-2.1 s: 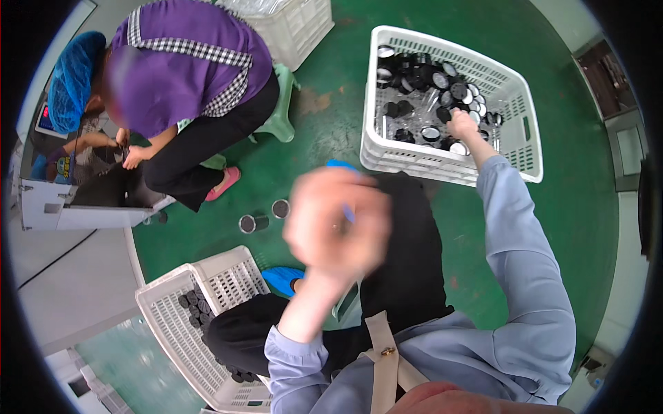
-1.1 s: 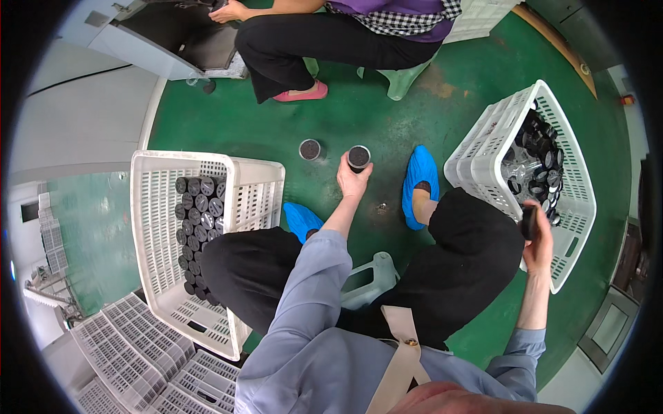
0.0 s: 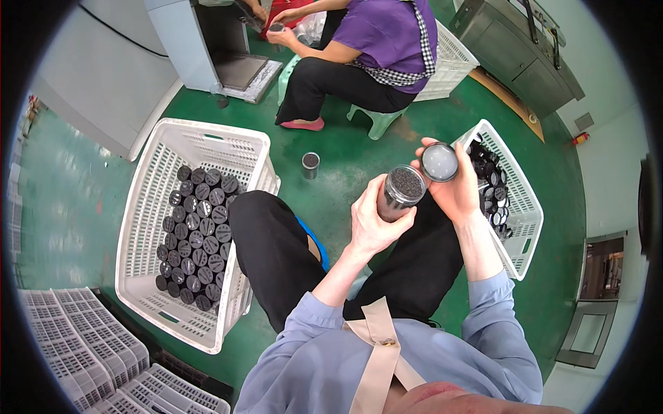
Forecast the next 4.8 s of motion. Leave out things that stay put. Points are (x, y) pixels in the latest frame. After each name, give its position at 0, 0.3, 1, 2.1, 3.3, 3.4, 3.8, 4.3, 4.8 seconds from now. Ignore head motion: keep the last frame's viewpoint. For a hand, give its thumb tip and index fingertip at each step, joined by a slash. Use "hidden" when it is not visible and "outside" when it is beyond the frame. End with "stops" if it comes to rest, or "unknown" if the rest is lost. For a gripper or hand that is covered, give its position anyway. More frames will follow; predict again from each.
clear jar of dark grains: (400, 194) (390, 198) (384, 207) (400, 220) (409, 224) (406, 225) (400, 216) (406, 224) (411, 222)
black screw lid: (439, 162) (409, 174) (402, 193) (418, 200) (423, 207) (420, 206) (410, 201) (411, 212) (412, 213)
left hand: (413, 208)/(392, 175) (412, 208)/(389, 175) (416, 213)/(393, 179) (417, 221)/(406, 188) (426, 229)/(412, 199) (427, 226)/(407, 200) (419, 228)/(408, 192) (408, 246)/(411, 216) (409, 246)/(406, 207)
right hand: (461, 141)/(425, 140) (416, 179)/(407, 148) (396, 197)/(392, 168) (407, 196)/(405, 171) (410, 196)/(412, 195) (408, 193)/(409, 194) (413, 211)/(396, 191) (399, 222)/(390, 202) (395, 214)/(399, 205)

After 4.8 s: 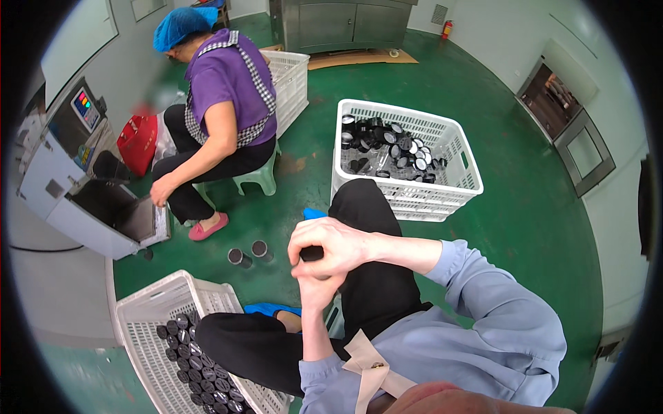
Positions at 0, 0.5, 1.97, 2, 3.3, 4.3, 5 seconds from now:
clear jar of dark grains: (315, 262) (344, 295) (199, 296) (201, 296) hidden hidden hidden
black screw lid: (312, 253) (324, 266) (199, 292) (200, 292) hidden hidden hidden
left hand: (345, 268)/(319, 241) (352, 293)/(347, 263) (208, 295)/(191, 283) (210, 295)/(193, 282) (192, 246)/(191, 251) (281, 264)/(259, 272) (278, 241)/(262, 244)
right hand: (298, 267)/(298, 255) (311, 282)/(311, 279) (284, 212)/(273, 206) (285, 212)/(273, 206) (308, 196)/(301, 187) (385, 188)/(389, 173) (393, 186)/(379, 163)

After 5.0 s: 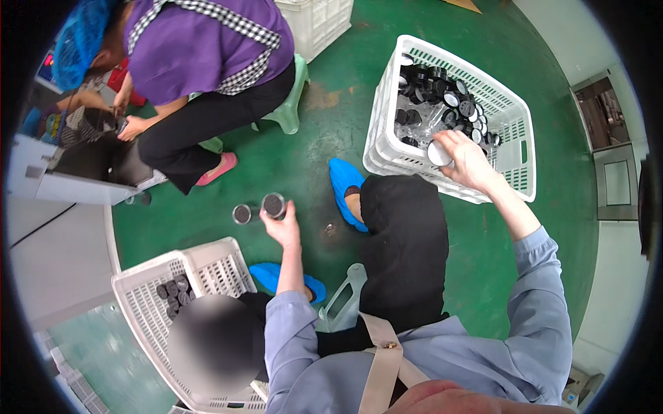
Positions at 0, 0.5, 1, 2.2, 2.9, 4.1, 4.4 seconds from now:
clear jar of dark grains: (275, 206) (298, 254) (324, 288) (352, 293) (348, 304) (342, 296) (368, 297)
black screw lid: (439, 153) (425, 188) (326, 290) (352, 300) (349, 304) (357, 273) (364, 311)
left hand: (291, 201)/(272, 201) (324, 247)/(289, 236) (355, 271)/(311, 251) (376, 283)/(354, 256) (380, 289)/(342, 249) (376, 270)/(338, 261) (395, 287)/(376, 250)
right hand: (447, 169)/(438, 136) (425, 216)/(413, 152) (345, 307)/(298, 271) (348, 301)/(322, 288) (344, 302)/(320, 282) (341, 262)/(331, 253) (358, 316)/(335, 296)

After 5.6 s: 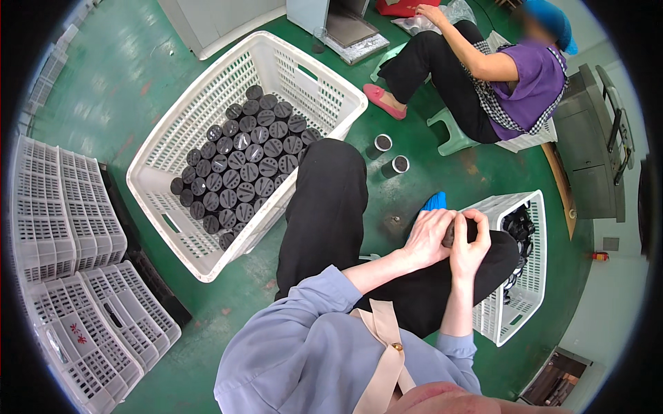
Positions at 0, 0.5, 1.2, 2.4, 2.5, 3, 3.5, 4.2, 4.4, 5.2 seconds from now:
clear jar of dark grains: (449, 235) (450, 236) (439, 274) (457, 271) (462, 266) (277, 92) (326, 117) (325, 135) hidden hidden
black screw lid: (465, 231) (465, 230) (469, 259) (474, 267) (478, 262) (278, 81) (329, 113) (328, 132) hidden hidden
left hand: (455, 238)/(456, 213) (453, 251)/(457, 224) (446, 285)/(460, 264) (463, 290)/(468, 262) (467, 285)/(471, 249) (302, 93)/(277, 81) (338, 125)/(329, 103) (331, 111)/(329, 99) (401, 178)/(416, 144) (468, 408)/(477, 403)
right hand: (463, 219)/(468, 215) (455, 228)/(462, 214) (458, 249)/(460, 242) (461, 260)/(464, 257) (474, 267)/(475, 248) (524, 208)/(525, 202) (524, 201)/(518, 203) (519, 204)/(512, 206) (520, 212)/(513, 215) (503, 288)/(501, 289)

